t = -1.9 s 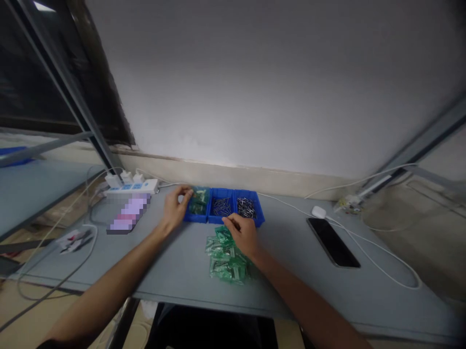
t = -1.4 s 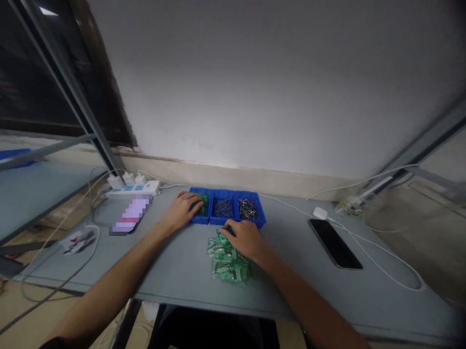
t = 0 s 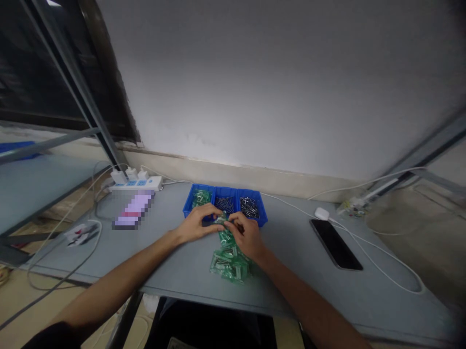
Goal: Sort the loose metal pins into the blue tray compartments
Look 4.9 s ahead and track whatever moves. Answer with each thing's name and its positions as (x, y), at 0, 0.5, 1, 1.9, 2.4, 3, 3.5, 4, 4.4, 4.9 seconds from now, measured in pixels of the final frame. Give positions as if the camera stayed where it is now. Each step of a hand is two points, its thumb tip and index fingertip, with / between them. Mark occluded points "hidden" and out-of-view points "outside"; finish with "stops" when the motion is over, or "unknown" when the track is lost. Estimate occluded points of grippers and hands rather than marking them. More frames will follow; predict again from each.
small green plastic packet: (221, 221) (222, 217) (223, 218) (221, 217) (221, 217) (224, 213) (209, 199) (203, 198) stops
left hand: (225, 228)/(224, 217) (222, 221)/(223, 212) (222, 221)/(218, 213) (219, 219)/(222, 216) (220, 221)/(210, 215) (215, 213)/(220, 212) (207, 200)/(208, 200) (198, 201)/(200, 198) (203, 204)/(203, 207) (205, 204)/(203, 209)
right hand: (225, 222)/(227, 224) (224, 222)/(226, 225) (226, 221)/(231, 208) (227, 219)/(225, 221) (229, 217)/(228, 218) (232, 216)/(228, 212) (225, 221)/(224, 229) (217, 233)/(225, 228) (218, 238)/(225, 231) (216, 238)/(224, 230)

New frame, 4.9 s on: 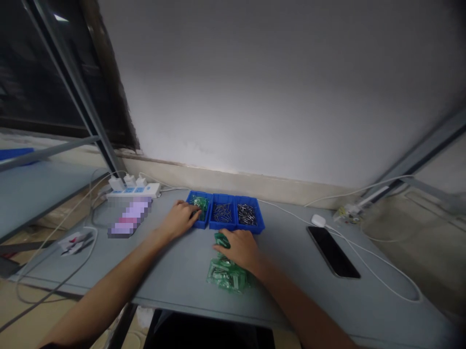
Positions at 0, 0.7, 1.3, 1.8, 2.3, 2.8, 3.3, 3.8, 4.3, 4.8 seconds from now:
small green plastic packet: (221, 239) (220, 244) (222, 244) (229, 225) (220, 226) (220, 221) (220, 224) (219, 226) (218, 231) (219, 224)
left hand: (202, 211)/(201, 216) (206, 212)/(204, 219) (206, 212)/(206, 215) (213, 228)/(225, 223) (214, 225)/(218, 222) (209, 219)/(217, 217) (214, 224)/(217, 222) (219, 228)/(217, 215) (217, 222)/(219, 217) (214, 219)/(216, 212)
right hand: (214, 246)/(222, 237) (216, 248)/(218, 239) (223, 245)/(213, 234) (233, 221)/(233, 213) (222, 232)/(226, 230) (226, 225)/(223, 224) (220, 230)/(222, 226) (221, 228)/(222, 226) (222, 229)/(225, 223) (225, 227)/(222, 230)

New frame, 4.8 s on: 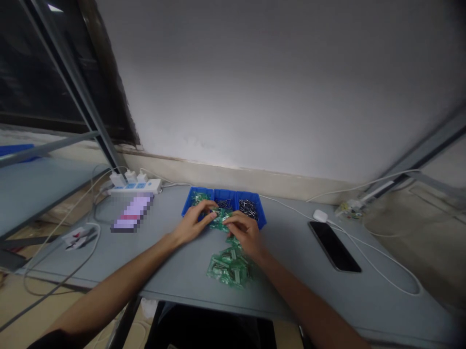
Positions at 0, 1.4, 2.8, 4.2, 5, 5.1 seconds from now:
small green plastic packet: (221, 219) (203, 202) (203, 198) stops
small green plastic packet: hidden hidden (223, 228) (221, 220) stops
left hand: (215, 214)/(217, 208) (201, 200)/(207, 200) (217, 227)/(229, 222) (219, 222)/(217, 207) (215, 215)/(218, 212) (213, 215)/(221, 214)
right hand: (227, 222)/(223, 225) (225, 225)/(229, 234) (230, 222)/(226, 227) (231, 223)/(221, 220) (232, 223)/(224, 215) (231, 223)/(224, 216)

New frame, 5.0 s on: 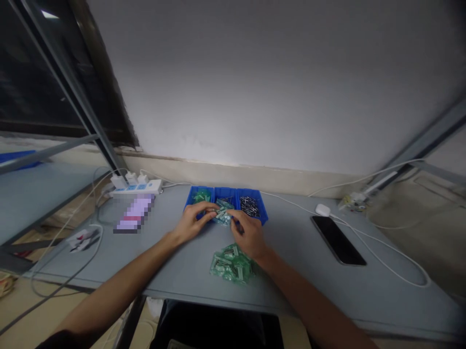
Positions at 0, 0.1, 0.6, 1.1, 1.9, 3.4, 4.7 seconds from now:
small green plastic packet: (223, 214) (223, 215) (224, 214) (222, 215) (220, 212) (203, 200) (203, 195)
small green plastic packet: hidden hidden hidden hidden hidden (218, 256) (219, 218)
left hand: (216, 213)/(218, 209) (214, 212)/(221, 211) (218, 216)/(216, 211) (216, 214)/(222, 210) (216, 213)/(218, 212) (201, 201)/(206, 204) (212, 212)/(216, 213)
right hand: (233, 220)/(225, 213) (232, 220)/(225, 213) (230, 219)/(231, 214) (232, 218)/(227, 215) (229, 218)/(227, 219) (222, 262)/(226, 255) (234, 223)/(221, 216)

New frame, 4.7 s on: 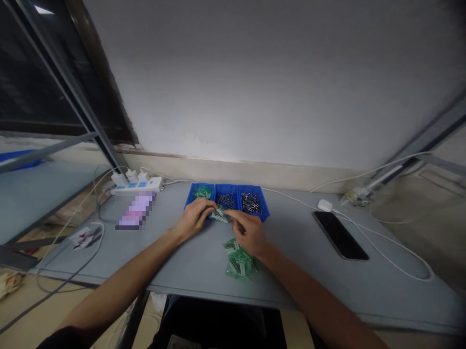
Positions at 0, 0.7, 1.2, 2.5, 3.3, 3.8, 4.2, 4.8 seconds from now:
small green plastic packet: (220, 214) (223, 213) (202, 196) stops
small green plastic packet: hidden hidden hidden (235, 224) (227, 212) stops
left hand: (213, 209)/(217, 210) (218, 216)/(218, 214) (196, 185)/(198, 185) (212, 212)/(219, 202) (223, 218)/(222, 212) (225, 220)/(223, 215) (226, 219)/(221, 202) (220, 215)/(223, 211)
right hand: (235, 219)/(222, 213) (226, 217)/(230, 227) (226, 216)/(232, 227) (229, 212)/(233, 218) (230, 215)/(234, 207) (228, 217)/(234, 207) (228, 218)/(227, 213) (226, 216)/(229, 219)

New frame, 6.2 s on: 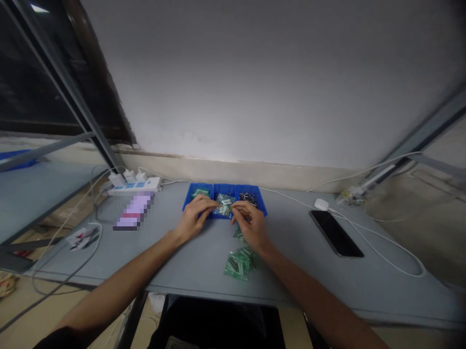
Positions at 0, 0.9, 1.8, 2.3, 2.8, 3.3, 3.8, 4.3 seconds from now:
small green plastic packet: (224, 206) (202, 201) (201, 198) stops
small green plastic packet: (239, 233) (239, 233) (235, 226) (230, 217) (224, 211) (220, 214) (221, 212) (219, 209)
left hand: (214, 208)/(222, 207) (209, 192)/(209, 196) (217, 210)/(226, 203) (220, 222)/(228, 222) (222, 217)/(220, 204) (220, 214)/(217, 202) (218, 215)/(220, 211) (219, 211)/(217, 211)
right hand: (233, 209)/(232, 208) (237, 213)/(238, 219) (235, 224)/(238, 225) (232, 212)/(233, 218) (228, 219)/(229, 209) (233, 219)/(222, 213) (232, 215)/(227, 212) (228, 216)/(230, 209)

